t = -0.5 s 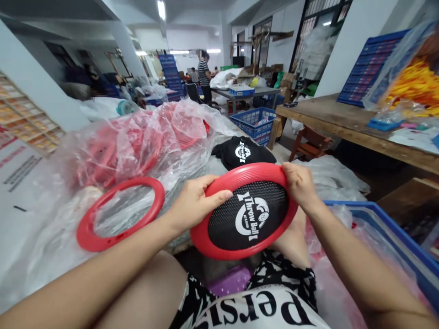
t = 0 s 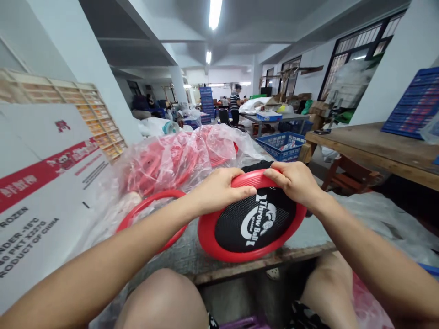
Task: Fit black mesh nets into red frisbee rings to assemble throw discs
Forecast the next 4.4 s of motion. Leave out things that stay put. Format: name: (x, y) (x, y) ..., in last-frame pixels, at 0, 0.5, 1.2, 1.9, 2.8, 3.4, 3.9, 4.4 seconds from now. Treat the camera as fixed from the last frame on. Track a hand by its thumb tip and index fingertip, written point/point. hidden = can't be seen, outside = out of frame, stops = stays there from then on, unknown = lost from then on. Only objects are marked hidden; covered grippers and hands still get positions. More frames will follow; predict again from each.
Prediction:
red disc with black mesh: (252, 218) (238, 215) (239, 231) (255, 266) (270, 291) (274, 276) (282, 262) (265, 211)
left hand: (255, 188)/(246, 187) (226, 193)/(226, 192) (221, 202)/(222, 197) (243, 226)/(243, 216) (259, 241)/(260, 227) (251, 232)/(250, 226) (251, 223)/(249, 217) (233, 198)/(232, 195)

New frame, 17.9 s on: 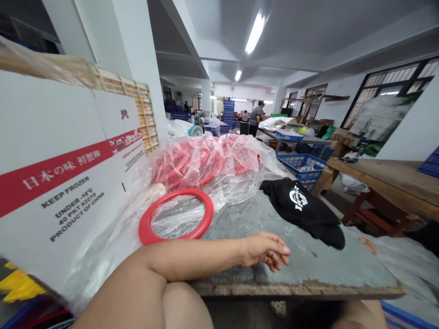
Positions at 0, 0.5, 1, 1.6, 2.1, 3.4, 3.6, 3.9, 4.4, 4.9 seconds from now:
red plastic ring: (176, 218) (176, 218) (182, 218) (187, 203) (272, 225) (254, 237) (252, 238) (252, 234) (257, 240) (257, 240)
black mesh net with white logo: (297, 199) (297, 199) (297, 199) (297, 199) (297, 199) (297, 199) (299, 196) (297, 194) (305, 193) (258, 243)
left hand: (294, 257)/(287, 254) (252, 218)/(251, 216) (209, 223)/(203, 217) (208, 202)/(202, 197) (227, 205)/(232, 205) unknown

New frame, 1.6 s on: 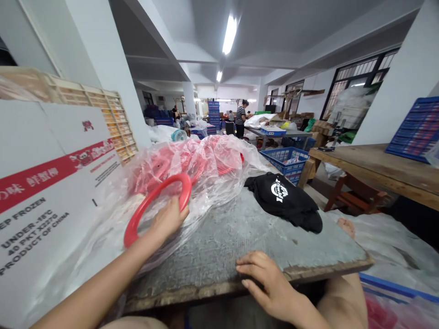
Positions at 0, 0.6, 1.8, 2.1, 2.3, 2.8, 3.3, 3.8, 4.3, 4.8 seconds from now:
red plastic ring: (158, 211) (241, 221) (234, 234) (234, 236) (230, 232) (232, 238) stops
black mesh net with white logo: (279, 191) (279, 191) (279, 191) (279, 189) (277, 187) (281, 186) (233, 241) (248, 266) (264, 259) (271, 307)
left hand: (186, 207)/(181, 202) (205, 207)/(211, 206) unknown
right hand: (246, 282)/(236, 272) (277, 231)/(270, 234) (265, 201)/(266, 192) (268, 194)/(268, 195) (274, 187)/(276, 191) (288, 159)/(288, 168) (238, 263)/(236, 262) (264, 245)/(256, 247) (280, 233)/(284, 236) (258, 280)/(248, 275)

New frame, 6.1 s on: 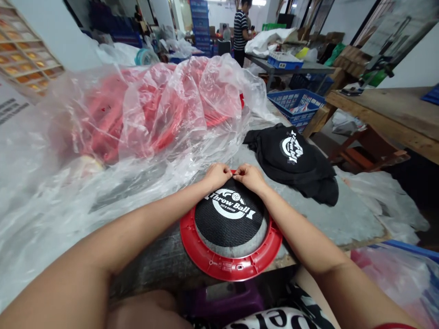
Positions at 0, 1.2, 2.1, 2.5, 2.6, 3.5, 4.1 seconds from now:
left hand: (230, 175)/(231, 177) (232, 175)/(230, 176) (220, 181)/(227, 178) (240, 243)/(240, 229) (240, 241)/(240, 229) (247, 255)/(249, 257) (246, 262)/(248, 263)
right hand: (235, 176)/(236, 177) (238, 174)/(238, 177) (245, 234)/(241, 230) (243, 230)/(243, 232) (245, 229)/(245, 232) (257, 254)/(258, 252) (257, 260)/(259, 260)

